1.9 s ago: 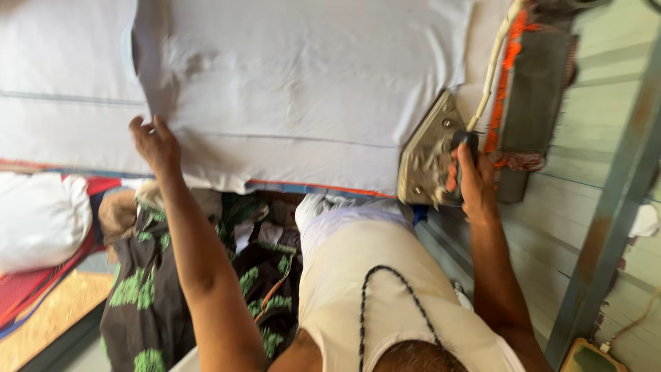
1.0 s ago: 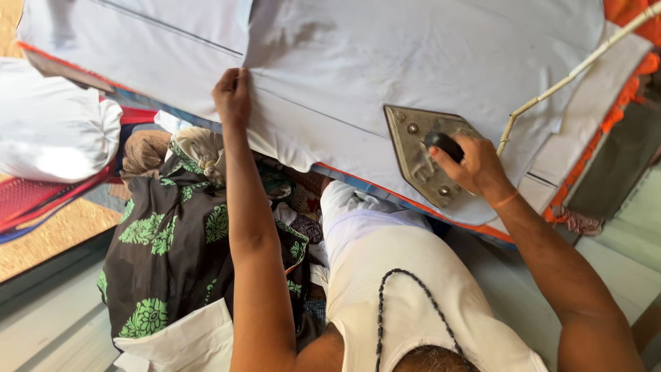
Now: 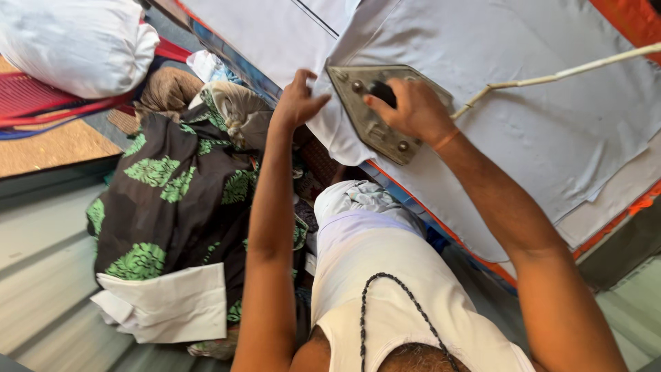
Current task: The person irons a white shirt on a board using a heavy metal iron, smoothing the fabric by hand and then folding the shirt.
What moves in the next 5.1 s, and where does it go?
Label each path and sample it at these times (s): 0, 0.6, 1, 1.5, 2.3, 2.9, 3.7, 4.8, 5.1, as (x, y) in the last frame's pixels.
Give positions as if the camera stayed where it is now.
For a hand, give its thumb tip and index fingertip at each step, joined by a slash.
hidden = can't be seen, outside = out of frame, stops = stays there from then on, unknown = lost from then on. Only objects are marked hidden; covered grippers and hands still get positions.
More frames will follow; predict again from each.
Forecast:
heavy metal iron: (387, 107) (397, 91) (397, 91) (383, 93) (438, 148) (487, 188) (460, 88) (420, 42) (420, 42)
white shirt: (491, 103) (493, 94) (493, 89) stops
left hand: (318, 87)/(310, 76) (384, 174)/(384, 163) (446, 217)/(440, 218) (346, 103)/(344, 61) (440, 153)/(443, 137) (425, 118)/(420, 81) (402, 39)/outside (391, 28)/outside (376, 42)/outside
right hand: (365, 98)/(386, 95) (505, 218)/(540, 201) (508, 218)/(543, 203) (449, 147)/(450, 131) (440, 151)/(441, 148) (484, 184)/(494, 193) (459, 63)/(473, 73) (537, 163)/(570, 158) (514, 111)/(538, 89)

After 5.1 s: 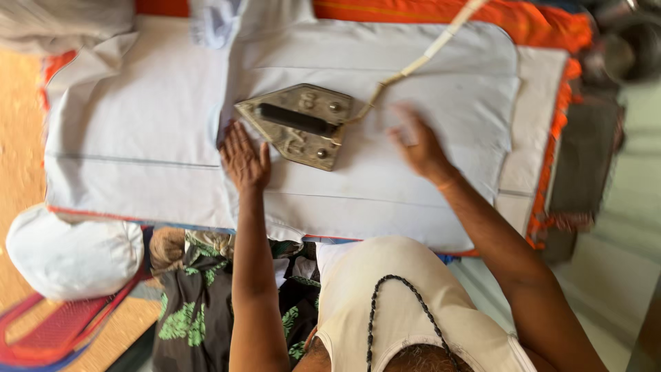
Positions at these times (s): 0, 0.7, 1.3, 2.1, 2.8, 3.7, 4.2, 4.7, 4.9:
heavy metal iron: (299, 124) (377, 137) (363, 88) (405, 108) (404, 37) (475, 133) (490, 55) (494, 65) (494, 65)
left hand: (265, 141)/(235, 121) (267, 141)/(236, 120) (291, 68)/(263, 47) (291, 63)/(256, 36) (341, 143)/(328, 118) (338, 148)/(336, 120) (332, 147)/(329, 121) (291, 153)/(258, 140) (319, 162)/(307, 150)
right hand: (392, 134)/(399, 108) (357, 156)/(363, 134) (345, 68)/(369, 70) (388, 109)/(400, 99) outside/(415, 12) (481, 116)/(496, 120) (505, 31)/(549, 1) (471, 188)/(500, 171) (510, 151)/(542, 138)

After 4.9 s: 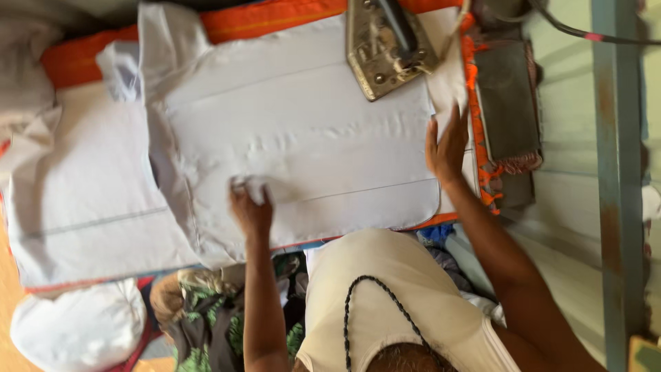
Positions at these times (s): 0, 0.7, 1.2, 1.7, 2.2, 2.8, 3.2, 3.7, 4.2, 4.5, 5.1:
heavy metal iron: (386, 45) (372, 87) (420, 136) (425, 82) (443, 154) (450, 141) (450, 141) (435, 132) (432, 194) (454, 189) (485, 128)
left hand: (265, 186)/(252, 178) (301, 172)/(276, 160) (244, 171)/(207, 163) (243, 164)/(208, 156) (244, 166)/(210, 157) (241, 166)/(208, 157) (248, 167)/(220, 157) (271, 180)/(253, 162) (264, 191)/(247, 172) (263, 194)/(247, 174) (187, 251)/(186, 252)
right hand: (432, 124)/(457, 103) (373, 54)/(381, 68) (435, 115)/(434, 134) (446, 50)/(442, 67) (448, 128)/(450, 138) (471, 214)/(478, 215) (573, 9)/outside (430, 111)/(450, 109) (437, 187)/(445, 189) (475, 192)/(466, 200) (507, 106)/(502, 125)

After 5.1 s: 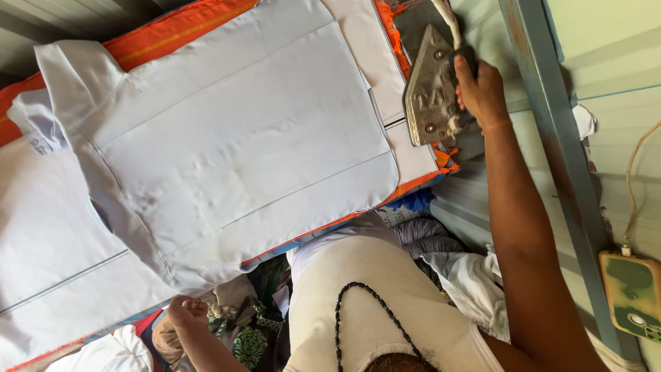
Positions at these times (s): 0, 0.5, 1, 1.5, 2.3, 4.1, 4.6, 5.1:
heavy metal iron: (438, 91) (440, 63) stops
white shirt: (236, 147) (221, 155) (214, 166) (231, 111) (233, 106) (179, 148) (217, 130) (223, 142)
left hand: (184, 291)/(185, 292) (237, 279)/(235, 274) (145, 313)/(121, 306) (132, 188)/(116, 190) (182, 206)/(162, 208) (142, 149)/(129, 145) (232, 193)/(227, 191) (236, 210)/(234, 210)
right hand: (457, 58)/(457, 78) (381, 150)/(397, 149) (391, 139)/(396, 117) (381, 68)/(386, 69) (321, 133)/(328, 111) outside/(147, 0) (280, 132)/(274, 131) (161, 155)/(171, 152)

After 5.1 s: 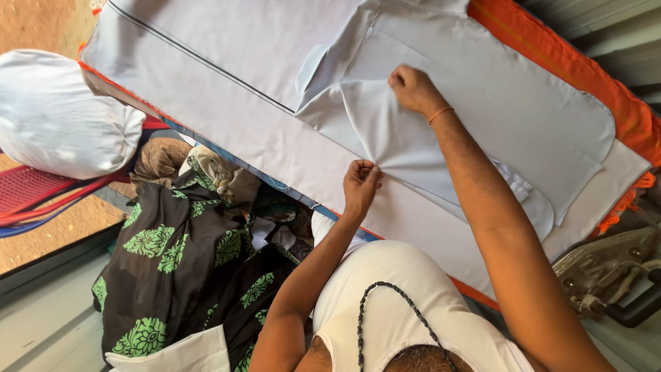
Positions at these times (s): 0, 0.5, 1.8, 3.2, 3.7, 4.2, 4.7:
white shirt: (449, 129) (449, 110) (433, 121) (441, 143) (415, 144) stops
left hand: (375, 166)/(372, 164) (334, 71)/(324, 61) (340, 34)/(339, 24) (385, 70)/(369, 29) (342, 85)/(324, 60) (258, 142)/(244, 131) (231, 139)/(213, 140)
right hand: (392, 76)/(396, 82) (396, 132)/(416, 101) (553, 145)/(556, 146) (488, 151)/(516, 135) (633, 146)/(644, 135) (590, 161)/(630, 154) (464, 237)/(471, 232)

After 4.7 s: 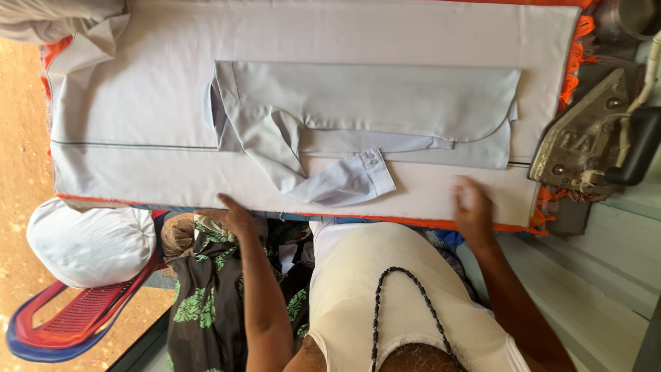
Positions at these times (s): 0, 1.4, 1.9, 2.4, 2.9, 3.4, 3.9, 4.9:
white shirt: (362, 119) (380, 99) (382, 85) (381, 98) (380, 105) (380, 98) (383, 104) (309, 88)
left hand: (213, 198)/(203, 206) (306, 111)/(319, 106) (266, 45)/(258, 34) (255, 71)/(252, 69) (281, 80)/(270, 67) (285, 88)/(268, 65) (329, 89)/(333, 82) (262, 60)/(265, 53)
right hand: (452, 190)/(459, 181) (363, 223)/(377, 208) (464, 81)/(480, 67) (458, 84)/(473, 70) (425, 90)/(437, 68) (508, 116)/(522, 112) (519, 113)/(523, 125) (356, 90)/(368, 64)

